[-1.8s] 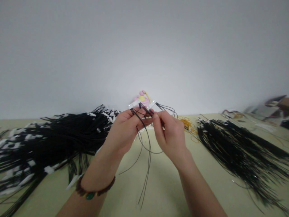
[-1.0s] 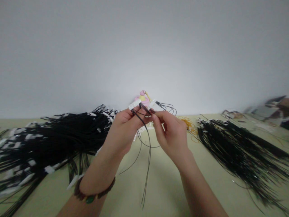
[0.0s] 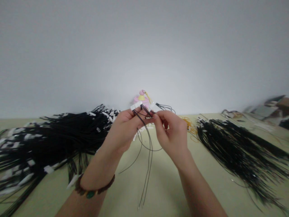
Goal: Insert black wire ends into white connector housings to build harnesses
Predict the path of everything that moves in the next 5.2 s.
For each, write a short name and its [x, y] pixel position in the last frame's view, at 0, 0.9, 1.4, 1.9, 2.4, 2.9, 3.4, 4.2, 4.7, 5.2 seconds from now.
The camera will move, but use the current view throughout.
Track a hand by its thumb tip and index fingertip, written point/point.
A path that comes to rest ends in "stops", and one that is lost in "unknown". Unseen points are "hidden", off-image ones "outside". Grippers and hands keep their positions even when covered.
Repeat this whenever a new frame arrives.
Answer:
black wire harness with white connectors: [148, 117] [148, 116] [137, 109] [141, 113] [142, 111] [143, 114] [140, 112] [142, 115] [144, 116] [147, 116]
left hand: [154, 111]/[153, 112] [152, 109]/[153, 110] [123, 94]/[126, 99] [135, 102]/[140, 105] [137, 103]/[139, 104] [147, 106]/[148, 107] [133, 103]/[132, 106] [141, 108]/[143, 109] [146, 111]/[144, 113] [149, 111]/[148, 113]
right hand: [157, 117]/[154, 120] [156, 116]/[152, 119] [157, 123]/[156, 123] [169, 109]/[173, 110] [171, 115]/[179, 107] [143, 123]/[140, 125] [185, 134]/[183, 132] [155, 119]/[152, 124] [154, 121]/[151, 126] [156, 119]/[153, 127]

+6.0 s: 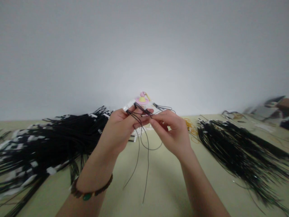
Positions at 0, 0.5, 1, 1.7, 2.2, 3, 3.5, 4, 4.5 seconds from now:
black wire harness with white connectors: [146, 116] [143, 113] [141, 111] [144, 113] [144, 112] [143, 114] stops
left hand: [148, 108]/[146, 110] [136, 107]/[139, 107] [133, 102]/[132, 105] [137, 103]/[136, 107] [131, 101]/[133, 106] [134, 103]/[136, 106] [138, 104]/[138, 108] [141, 108]/[141, 108] [142, 108]/[143, 109]
right hand: [153, 121]/[149, 122] [165, 112]/[165, 112] [166, 115]/[175, 110] [138, 134]/[134, 147] [240, 112]/[237, 112] [152, 127]/[153, 135] [152, 126]/[152, 135] [149, 122]/[147, 122] [149, 122]/[147, 126]

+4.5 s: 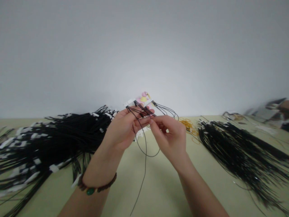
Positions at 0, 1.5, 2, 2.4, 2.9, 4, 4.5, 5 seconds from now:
black wire harness with white connectors: [147, 115] [148, 114] [148, 115] [148, 115] [152, 116] [155, 118] [140, 109] [147, 113]
left hand: [145, 108]/[147, 109] [144, 106]/[147, 106] [146, 108]/[149, 107] [147, 107]/[149, 108] [154, 109]/[155, 111] [160, 112]/[161, 114] [128, 99]/[132, 103] [142, 107]/[146, 108]
right hand: [152, 122]/[150, 126] [155, 121]/[151, 128] [156, 121]/[152, 126] [156, 121]/[152, 126] [157, 120]/[155, 127] [159, 121]/[158, 128] [162, 122]/[160, 122] [170, 111]/[174, 109]

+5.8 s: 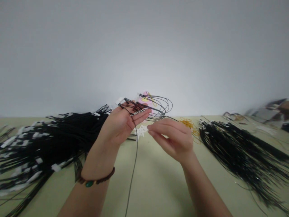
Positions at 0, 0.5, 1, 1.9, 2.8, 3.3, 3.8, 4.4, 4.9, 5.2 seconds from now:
black wire harness with white connectors: [144, 108] [144, 109] [145, 111] [149, 113] [150, 114] [150, 114] [150, 114] [151, 115] stops
left hand: [136, 102]/[140, 104] [135, 106]/[137, 104] [134, 108]/[133, 107] [143, 107]/[147, 108] [148, 110]/[149, 107] [150, 111]/[152, 108] [148, 110]/[151, 107] [152, 111]/[153, 109] stops
right hand: [151, 134]/[147, 132] [136, 140]/[131, 140] [218, 99]/[212, 97] [158, 120]/[158, 129] [156, 121]/[155, 128] [156, 121]/[156, 128] [156, 121]/[156, 129] stops

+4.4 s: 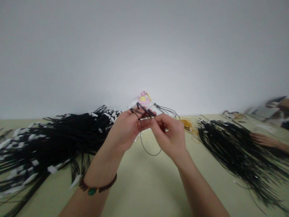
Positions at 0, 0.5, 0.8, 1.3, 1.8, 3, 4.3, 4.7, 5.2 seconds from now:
black wire harness with white connectors: [149, 116] [149, 116] [150, 116] [150, 117] [150, 117] [150, 117] [150, 117] [149, 118] [148, 122]
left hand: [150, 112]/[150, 110] [150, 112]/[152, 111] [151, 113]/[151, 112] [150, 113]/[152, 111] [150, 113]/[152, 111] [150, 109]/[153, 111] [155, 115]/[154, 114] [153, 114]/[154, 114] [151, 113]/[155, 114]
right hand: [154, 122]/[155, 130] [155, 122]/[156, 130] [154, 122]/[156, 131] [153, 123]/[154, 132] [152, 124]/[154, 132] [152, 124]/[153, 132] [149, 126]/[152, 133] [150, 124]/[152, 132] [151, 123]/[151, 127]

